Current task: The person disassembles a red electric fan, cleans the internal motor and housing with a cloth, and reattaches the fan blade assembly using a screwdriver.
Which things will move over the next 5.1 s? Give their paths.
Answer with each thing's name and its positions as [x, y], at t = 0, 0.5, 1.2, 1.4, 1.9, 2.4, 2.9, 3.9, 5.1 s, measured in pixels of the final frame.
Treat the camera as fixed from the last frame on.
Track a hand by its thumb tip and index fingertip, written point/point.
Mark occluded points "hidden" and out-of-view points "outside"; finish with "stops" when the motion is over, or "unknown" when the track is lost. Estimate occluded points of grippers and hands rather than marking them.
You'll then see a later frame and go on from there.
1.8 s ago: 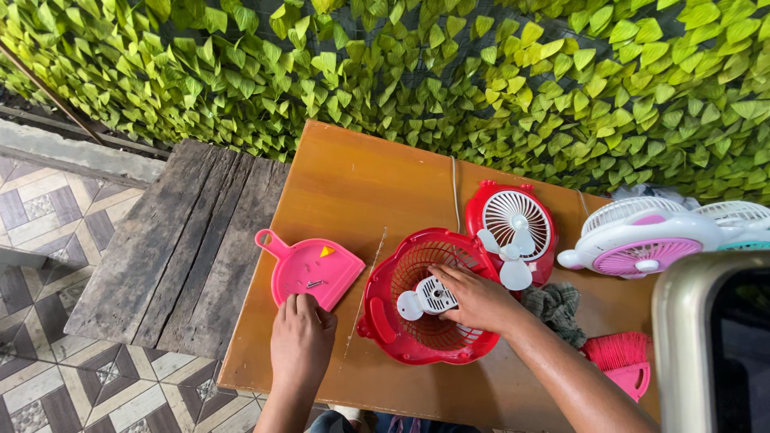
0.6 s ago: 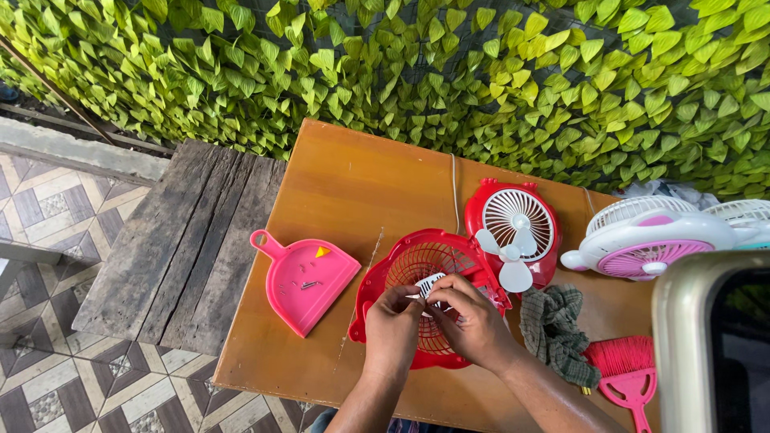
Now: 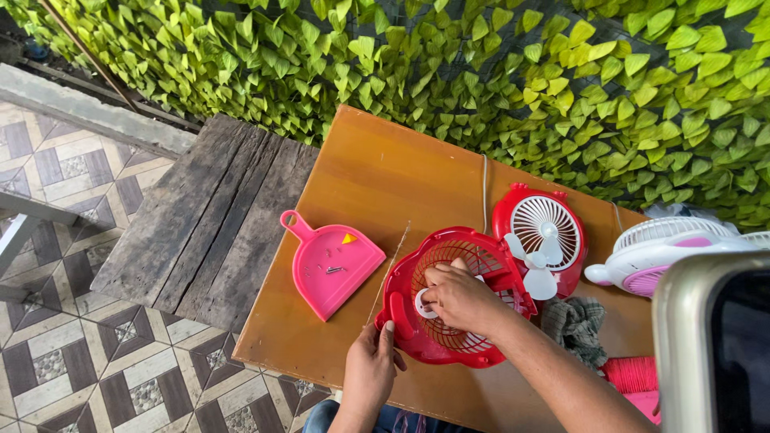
left hand: [391, 324]/[397, 337] [390, 323]/[396, 332] [391, 322]/[397, 334] [391, 321]/[396, 336] [391, 322]/[397, 336] [390, 322]/[394, 337] [392, 321]/[388, 323] [422, 313]/[418, 301] [421, 320]/[419, 307]
right hand: [433, 305]/[431, 307] [429, 306]/[430, 308] [433, 316]/[432, 311] [435, 317]/[434, 311] [437, 326]/[426, 290] [442, 321]/[427, 290] [441, 317]/[427, 288] [450, 324]/[431, 300] [446, 326]/[432, 303]

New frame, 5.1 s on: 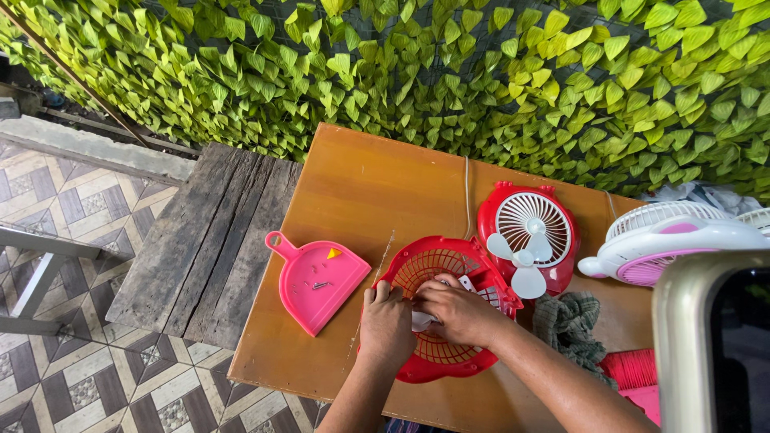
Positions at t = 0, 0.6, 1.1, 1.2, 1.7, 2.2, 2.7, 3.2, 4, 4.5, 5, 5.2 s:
white slotted motor housing: [440, 303] [442, 307] [439, 307] [440, 307] [453, 292] [452, 296] [449, 301] [449, 304] [444, 307] stops
left hand: [402, 329]/[400, 315] [406, 338]/[401, 311] [409, 339]/[401, 313] [408, 336]/[401, 312] [424, 306]/[415, 313] [424, 311]/[415, 319] [423, 324]/[411, 324] [414, 332]/[411, 309] [418, 322]/[410, 317] [391, 360]/[387, 374] [378, 340]/[373, 352] [375, 336]/[372, 347]
right hand: [426, 333]/[411, 311] [429, 334]/[415, 311] [446, 326]/[427, 288] [448, 326]/[427, 288] [456, 317]/[441, 271] [456, 320]/[437, 274] [455, 325]/[434, 284] [453, 328]/[433, 285] [451, 325]/[423, 290] [455, 320]/[423, 291] [445, 330]/[423, 289] [443, 328]/[424, 292]

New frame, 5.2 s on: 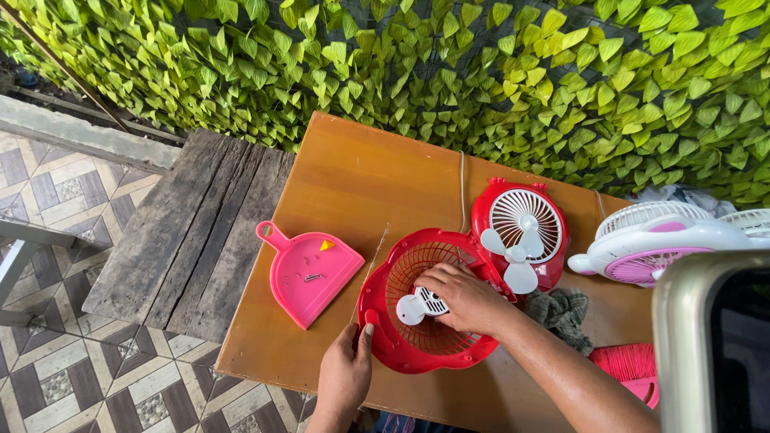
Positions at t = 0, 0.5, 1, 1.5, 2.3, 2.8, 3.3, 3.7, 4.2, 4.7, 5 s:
red fan cage housing: [430, 301] [430, 301] [428, 297] [433, 302] [433, 302] [433, 302] [433, 302] [425, 304] [431, 296] [431, 281] [432, 273]
white slotted motor housing: [431, 301] [428, 297] [427, 289] [437, 281] stops
gray-green cloth: [559, 314] [559, 314] [559, 314] [559, 314] [558, 320] [606, 322] [578, 301] stops
yellow-handled screwdriver: hidden hidden hidden hidden hidden [585, 376] [579, 377] [585, 384] [523, 293] [520, 282] [528, 280]
left hand: [369, 326]/[364, 337] [369, 327]/[362, 339] [368, 327]/[359, 339] [338, 350]/[347, 335] [428, 412]/[431, 410] [420, 419]/[423, 411] [359, 351]/[358, 343] [348, 319]/[348, 315] [360, 304]/[361, 293] [365, 290]/[360, 281] [379, 294]/[378, 286]
right hand: [436, 320]/[418, 284] [435, 321]/[415, 279] [433, 320]/[415, 263] [520, 299]/[519, 287] [558, 355]/[562, 354] [608, 362]/[614, 364] [573, 379]/[587, 371] [579, 375]/[576, 375] [499, 296]/[502, 290] [502, 282]/[505, 276] [531, 283]/[526, 281]

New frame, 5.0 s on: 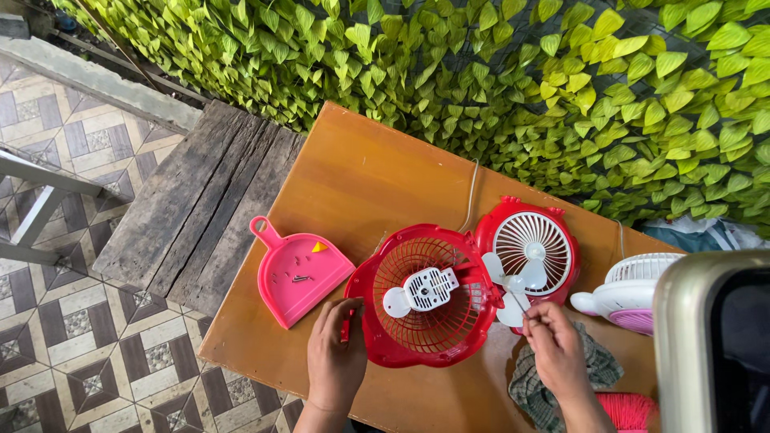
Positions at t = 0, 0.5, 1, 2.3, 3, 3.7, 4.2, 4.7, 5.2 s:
yellow-handled screwdriver: [527, 315] [490, 330] [487, 336] [481, 336] [480, 297] [480, 288] [480, 288] [477, 295] [496, 296]
left hand: [359, 312]/[359, 304] [411, 308]/[416, 318] [408, 308]/[414, 320] [411, 308]/[417, 319] [413, 325]/[416, 321] [410, 317]/[413, 316] [410, 319]/[410, 317] [387, 312]/[388, 302] [398, 318]/[397, 305]
right hand: [529, 319]/[524, 316] [489, 336]/[478, 322] [480, 334]/[469, 332] [476, 335]/[466, 334] [477, 295]/[474, 298] [474, 287]/[472, 290] [474, 287]/[472, 290] [470, 290]/[465, 293] [491, 292]/[489, 293]

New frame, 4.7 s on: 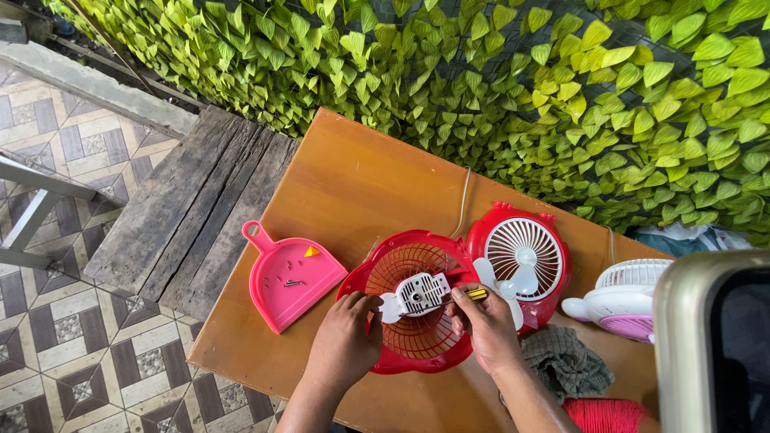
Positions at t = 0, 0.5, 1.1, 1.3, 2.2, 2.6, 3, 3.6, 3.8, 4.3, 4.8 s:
yellow-handled screwdriver: [467, 297] [486, 298] [486, 297] [480, 296] [499, 289] [447, 304] [446, 305] [443, 299] [443, 300] [441, 291] [433, 297]
left hand: [377, 315]/[378, 305] [389, 322]/[388, 308] [393, 319]/[387, 304] [392, 314]/[386, 303] [392, 308]/[385, 300] [391, 313]/[385, 299] [394, 315]/[386, 298] [388, 318]/[383, 303] [387, 318]/[383, 302] [379, 305]/[372, 302] [379, 312]/[377, 306]
right hand: [460, 293]/[455, 296] [481, 294]/[479, 295] [480, 292]/[477, 294] [473, 292]/[472, 294] [490, 286]/[488, 301] [445, 312]/[450, 284] [444, 310]/[444, 289] [437, 301]/[439, 295] [435, 302]/[441, 292] [432, 305]/[448, 291] [454, 280]/[460, 279]

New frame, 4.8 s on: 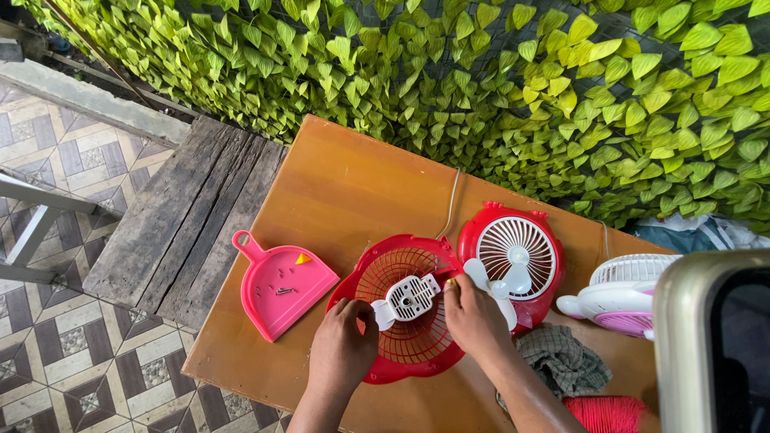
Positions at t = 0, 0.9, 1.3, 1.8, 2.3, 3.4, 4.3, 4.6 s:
yellow-handled screwdriver: [425, 302] [406, 316] [399, 313] [396, 311] [388, 314] [385, 315] [388, 313] [395, 298]
left hand: [370, 320]/[368, 315] [376, 351]/[376, 333] [374, 333]/[376, 327] [368, 325]/[371, 320] [355, 332]/[362, 334] [359, 329]/[365, 334] [359, 330]/[365, 336] [359, 331]/[364, 330]
right hand: [445, 285]/[452, 283] [388, 325]/[392, 327] [383, 321]/[384, 322] [380, 316]/[381, 317] [380, 320]/[390, 316] [380, 324]/[391, 320] [387, 317]/[395, 314] [391, 313]/[392, 287]

